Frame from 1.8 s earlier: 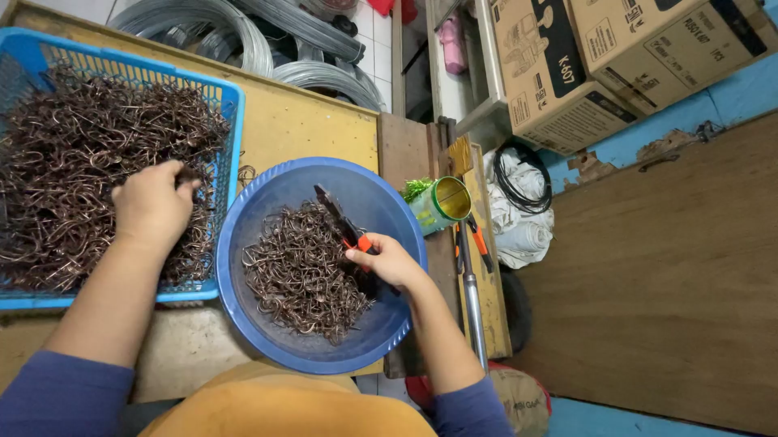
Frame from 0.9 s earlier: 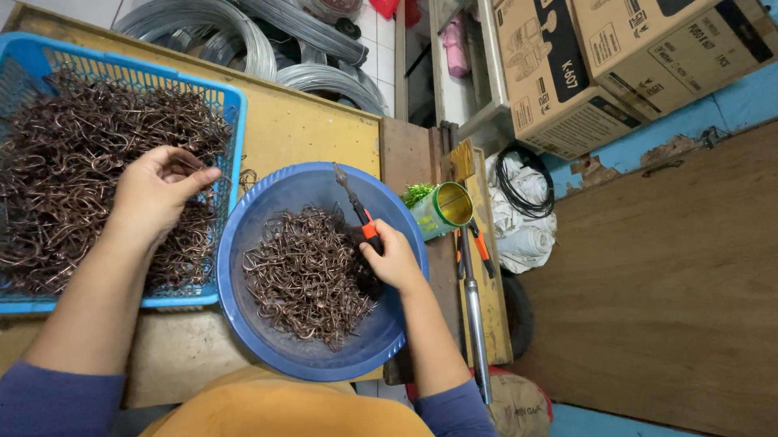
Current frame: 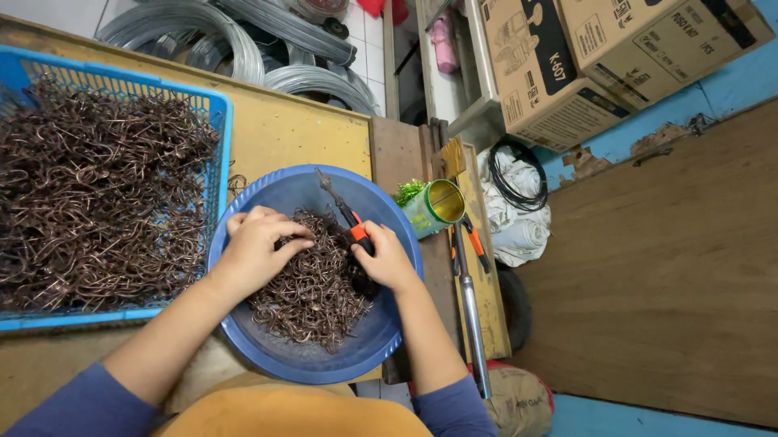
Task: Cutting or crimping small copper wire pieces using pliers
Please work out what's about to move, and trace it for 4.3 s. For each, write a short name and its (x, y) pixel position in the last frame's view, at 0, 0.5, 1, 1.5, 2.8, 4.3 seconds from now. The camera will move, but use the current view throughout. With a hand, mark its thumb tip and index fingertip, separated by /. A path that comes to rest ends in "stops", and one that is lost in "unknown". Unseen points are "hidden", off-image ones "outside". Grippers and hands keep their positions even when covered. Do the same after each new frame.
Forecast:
small bent copper wire piece: (310, 239) (300, 214) (300, 219) (301, 235) (290, 227) (309, 220)
left hand: (308, 240)/(311, 233) (293, 237)/(304, 214) (291, 227)/(298, 220) (297, 241)/(298, 232) (288, 236)/(291, 226) (303, 221)/(303, 215)

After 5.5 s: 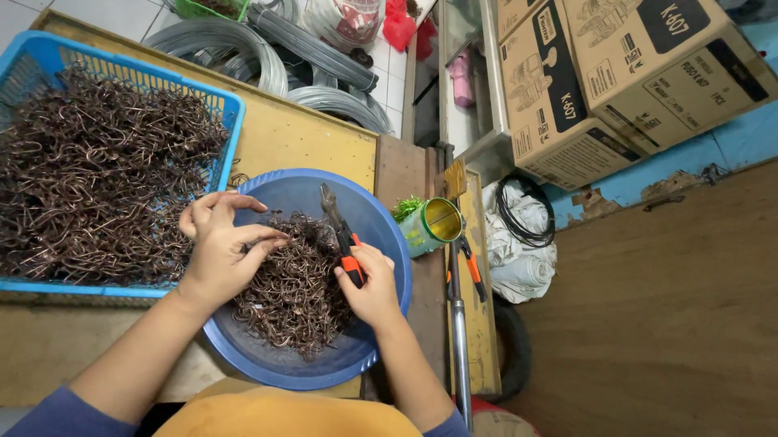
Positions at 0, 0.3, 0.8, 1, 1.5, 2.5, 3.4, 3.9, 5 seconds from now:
orange and black pliers: (344, 237) (334, 243) (328, 249) (326, 248) (326, 250) (325, 251) (324, 253) (322, 253) (317, 257)
left hand: (280, 237)/(277, 232) (280, 235)/(281, 231) (288, 239)/(289, 233) (290, 242)/(291, 238) (291, 244)/(291, 240) (296, 247)/(295, 243) (295, 249)/(296, 246) (295, 252)/(293, 247) (289, 245)/(291, 241)
right hand: (335, 271)/(343, 263) (332, 280)/(340, 272) (332, 285)/(337, 276) (331, 285)/(337, 276) (331, 285)/(339, 276) (326, 281)/(333, 239) (329, 285)/(337, 250) (326, 283)/(332, 252) (316, 293)/(338, 275)

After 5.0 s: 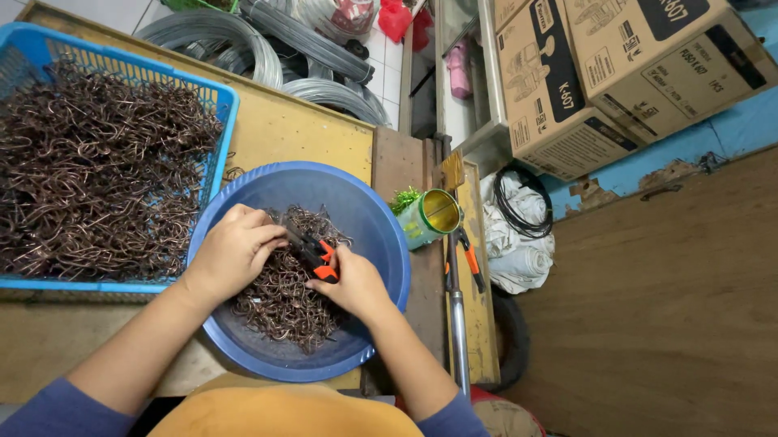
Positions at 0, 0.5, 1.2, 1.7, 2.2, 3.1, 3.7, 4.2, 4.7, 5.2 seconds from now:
orange and black pliers: (311, 251) (311, 256) (315, 235) (316, 234) (318, 236) (310, 235) (311, 233) (309, 238) (308, 238) (322, 227)
small bent copper wire piece: (288, 235) (288, 236) (283, 228) (287, 232) (288, 232) (280, 225) stops
left hand: (283, 239)/(285, 235) (281, 239)/(285, 234) (279, 235)/(278, 230) (280, 238)/(283, 234) (283, 235)/(282, 232) (276, 230)/(276, 227) stops
right hand: (311, 288)/(333, 269) (309, 289)/(324, 271) (335, 276)/(331, 254) (335, 274)/(332, 254) (329, 265)/(334, 230) (325, 269)/(335, 252) (322, 260)/(327, 229) (322, 263)/(329, 244) (320, 262)/(330, 252) (337, 254)/(345, 235)

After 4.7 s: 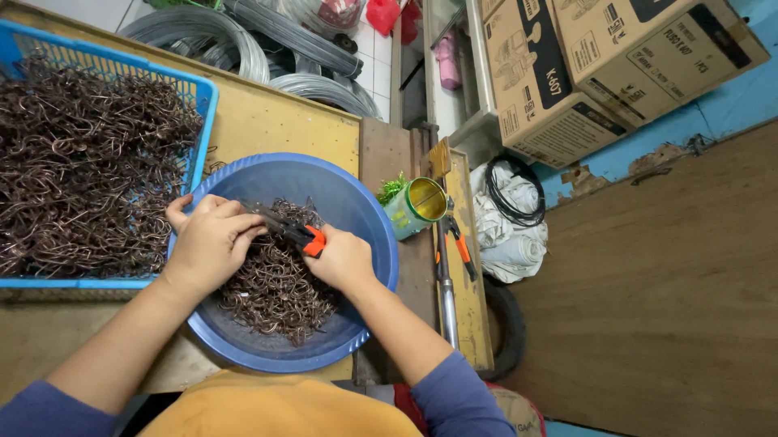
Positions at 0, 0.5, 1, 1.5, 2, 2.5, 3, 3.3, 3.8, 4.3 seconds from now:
orange and black pliers: (297, 233) (310, 221) (357, 220) (322, 220) (312, 233) (300, 236) (298, 236) (309, 232) (321, 211) (324, 212)
small bent copper wire piece: hidden hidden hidden hidden hidden hidden (101, 124) (213, 183) (268, 230) (271, 231)
left hand: (261, 228)/(262, 223) (257, 226)/(258, 218) (251, 218)/(249, 214) (300, 275)/(304, 234) (185, 161)/(158, 136) (132, 152)/(114, 143) (113, 127)/(96, 126) (207, 191)/(202, 177) (262, 236)/(262, 228) (268, 237)/(265, 243)
right hand: (309, 256)/(320, 246) (326, 247)/(334, 229) (350, 228)/(352, 195) (334, 244)/(340, 195) (335, 252)/(318, 211) (336, 257)/(317, 218) (333, 256)/(316, 218) (336, 252)/(327, 209) (324, 234)/(337, 221) (320, 238)/(331, 235)

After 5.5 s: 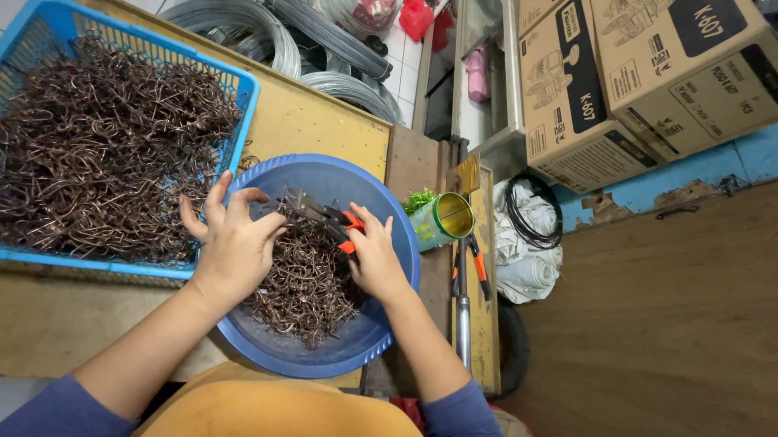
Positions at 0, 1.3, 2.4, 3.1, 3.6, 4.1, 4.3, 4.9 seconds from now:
small bent copper wire piece: (287, 220) (284, 216) (286, 217) (271, 208) (273, 212) (273, 213) (272, 211) (284, 218)
left hand: (283, 229)/(277, 228) (270, 225)/(278, 228) (287, 230)/(275, 216) (267, 213)/(264, 230) (270, 219)/(262, 228) (269, 219)/(262, 233) (268, 217)/(263, 229) (283, 231)/(268, 208)
right hand: (351, 261)/(348, 241) (349, 258)/(345, 240) (344, 257)/(342, 243) (343, 252)/(339, 240) (343, 249)/(341, 240) (342, 247)/(343, 237) (345, 263)/(352, 204) (344, 255)/(345, 219)

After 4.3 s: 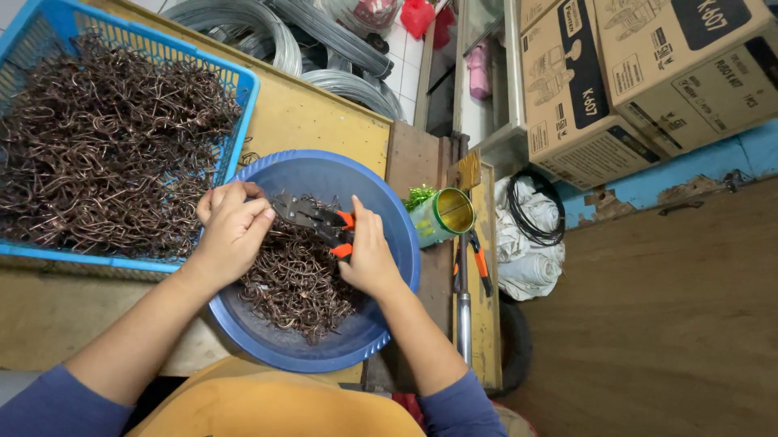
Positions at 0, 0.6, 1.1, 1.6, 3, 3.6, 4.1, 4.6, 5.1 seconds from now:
orange and black pliers: (326, 226) (331, 217) (317, 227) (319, 228) (321, 223) (320, 225) (351, 204) (386, 229) (373, 209)
small bent copper wire piece: (275, 208) (286, 214) (287, 220) (284, 214) (287, 216) (288, 216) (293, 220) (292, 219) hidden
left hand: (271, 213)/(265, 225) (286, 228)/(270, 205) (285, 228)/(278, 222) (281, 223)/(273, 219) (284, 223)/(278, 219) (284, 224)/(278, 221) (286, 226)/(280, 224) (288, 225)/(283, 223) (299, 231)/(306, 205)
right hand: (347, 260)/(354, 201) (346, 252)/(347, 216) (335, 258)/(336, 221) (322, 258)/(332, 228) (334, 251)/(342, 228) (338, 250)/(348, 237) (357, 230)/(366, 215) (367, 216)/(370, 203) (359, 220)/(366, 188)

